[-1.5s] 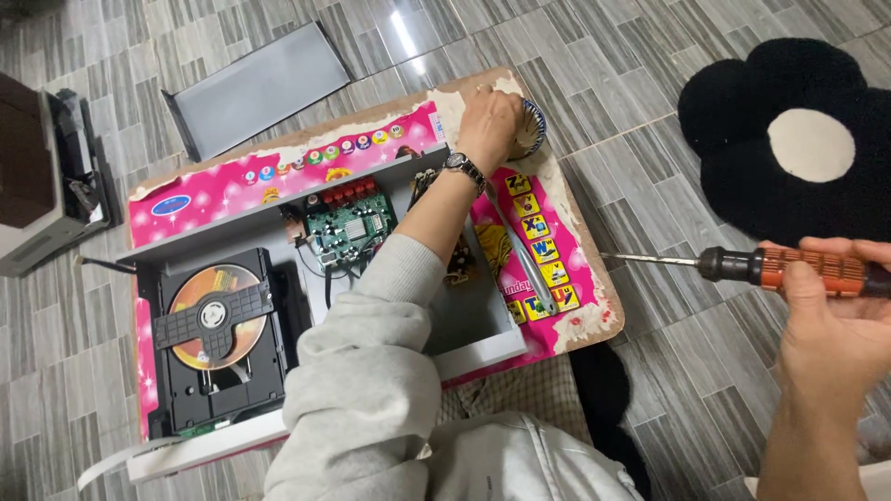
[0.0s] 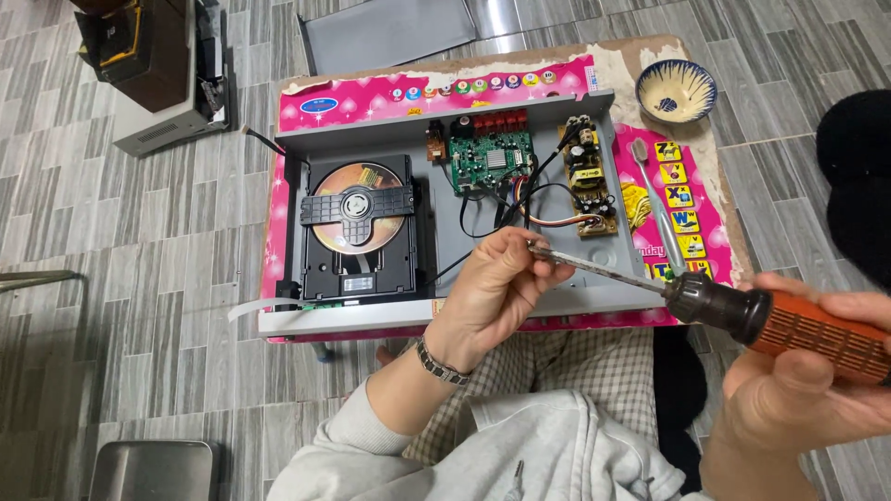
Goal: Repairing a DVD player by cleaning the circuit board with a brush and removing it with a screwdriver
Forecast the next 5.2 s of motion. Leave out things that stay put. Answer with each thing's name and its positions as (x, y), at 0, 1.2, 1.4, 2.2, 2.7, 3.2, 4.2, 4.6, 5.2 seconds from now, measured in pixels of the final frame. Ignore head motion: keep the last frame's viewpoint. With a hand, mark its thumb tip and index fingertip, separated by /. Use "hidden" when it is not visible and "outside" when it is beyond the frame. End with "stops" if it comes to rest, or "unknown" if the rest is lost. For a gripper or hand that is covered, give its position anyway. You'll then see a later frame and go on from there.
orange and black screwdriver: (738, 313) (793, 200) (784, 162) (691, 35) (708, 48) (669, 59) (635, 31) (620, 27) (624, 31)
small metal screw: (535, 249) (601, 122) (612, 121) (599, 88) (600, 72) (590, 81) hidden hidden hidden
left hand: (517, 237)/(536, 244) (582, 124)/(593, 120) (596, 125)/(604, 117) (581, 104)/(588, 105) (573, 90)/(576, 88) (424, 166)/(437, 143) (433, 163)/(451, 145) (574, 98)/(580, 52) (621, 66)/(640, 3)
right hand: (799, 358)/(873, 310) (814, 235)/outside (805, 189)/outside (695, 55)/outside (739, 61)/outside (702, 69)/(745, 1) (645, 58)/(644, 18) (627, 15)/outside (636, 31)/outside

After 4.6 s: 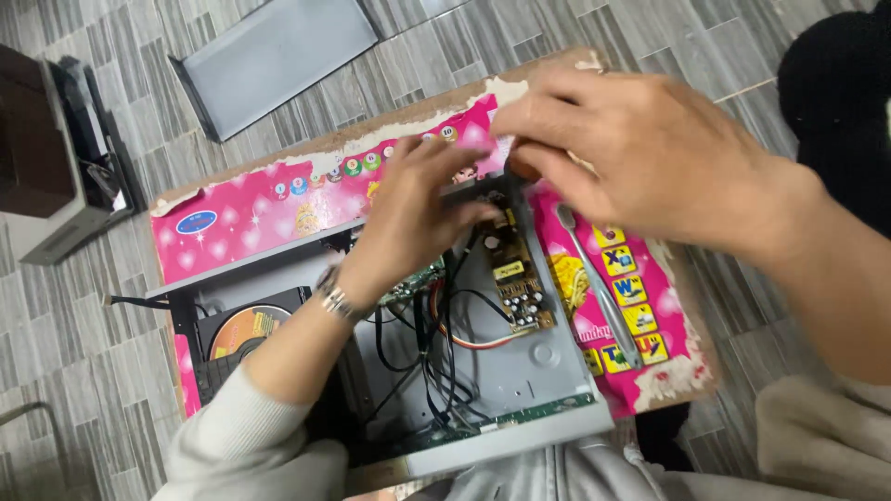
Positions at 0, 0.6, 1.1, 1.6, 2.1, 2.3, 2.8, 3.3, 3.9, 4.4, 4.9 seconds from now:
orange and black screwdriver: (523, 161) (533, 144) (546, 156) (545, 152) (549, 149) (547, 153) (547, 154) (558, 144) (548, 149) (545, 153) (539, 157)
left hand: (493, 220)/(485, 161) (542, 175)/(546, 109) (467, 189)/(477, 190) (459, 216)/(466, 202) (464, 224)/(472, 195) stops
right hand: (529, 141)/(522, 111) (549, 144)/(546, 95) (545, 149)/(563, 116) (558, 148)/(556, 98) (546, 141)/(571, 94) (558, 139)/(571, 103) (560, 147)/(560, 103) (561, 144)/(577, 98) (542, 132)/(560, 75) (524, 141)/(557, 86) (528, 138)/(547, 89)

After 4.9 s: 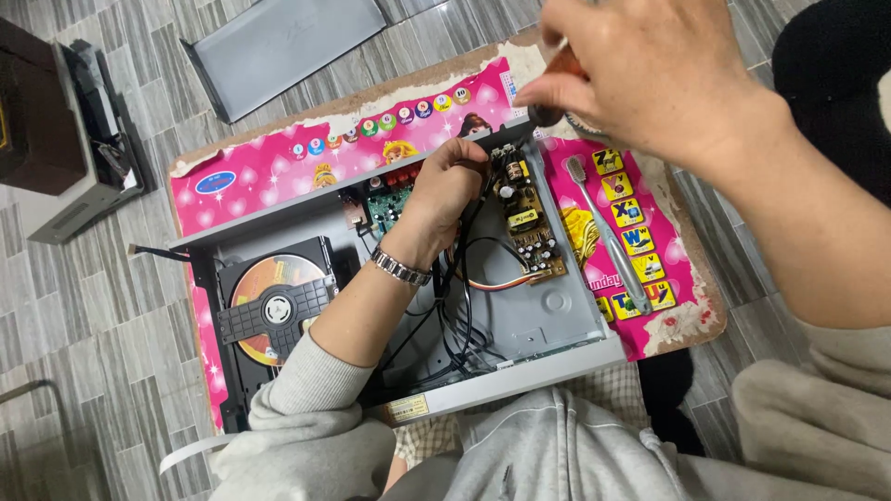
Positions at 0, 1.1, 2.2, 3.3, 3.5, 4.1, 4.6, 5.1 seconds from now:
orange and black screwdriver: (548, 103) (528, 106) (535, 87) outside outside outside (821, 371) (811, 402)
small metal screw: hidden hidden hidden hidden hidden (629, 281) (568, 411) (540, 429)
left hand: (472, 186)/(483, 162) (473, 186)/(484, 161) (471, 183)/(482, 159) (595, 89)/(588, 89) (591, 88)/(587, 94) (604, 281)/(625, 264) (552, 408)/(558, 401) (525, 424)/(535, 417)
right hand: (538, 84)/(556, 35) (525, 99)/(512, 74) (539, 60)/(540, 42) outside outside outside outside outside

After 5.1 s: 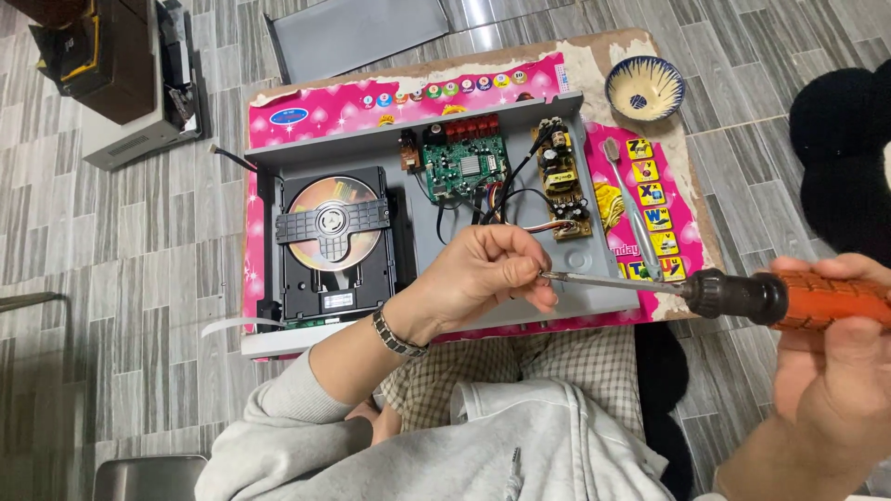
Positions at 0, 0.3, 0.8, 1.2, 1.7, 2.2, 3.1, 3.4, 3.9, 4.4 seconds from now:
orange and black screwdriver: (755, 298) (733, 301) (732, 291) (717, 291) (663, 276) (669, 162) (580, 56) (568, 56) (556, 67) (554, 68)
small metal screw: (544, 274) (542, 270) (526, 244) (527, 241) (510, 241) (521, 165) hidden hidden hidden hidden
left hand: (534, 266)/(542, 267) (530, 266)/(529, 258) (511, 234)/(524, 237) (515, 234)/(524, 232) (500, 241)/(501, 236) (507, 174)/(511, 159) (532, 107)/(535, 107) (529, 113)/(536, 122) (531, 117)/(534, 130) (532, 123)/(541, 134)
right hand: (857, 318)/(847, 265) (827, 335)/(869, 288) (822, 321)/(857, 290) (796, 333)/(847, 301) (733, 318)/(798, 284) (742, 160)/(797, 133) (586, 11)/(604, 8) (567, 12)/(588, 18) (558, 41)/(569, 26) (553, 47)/(560, 32)

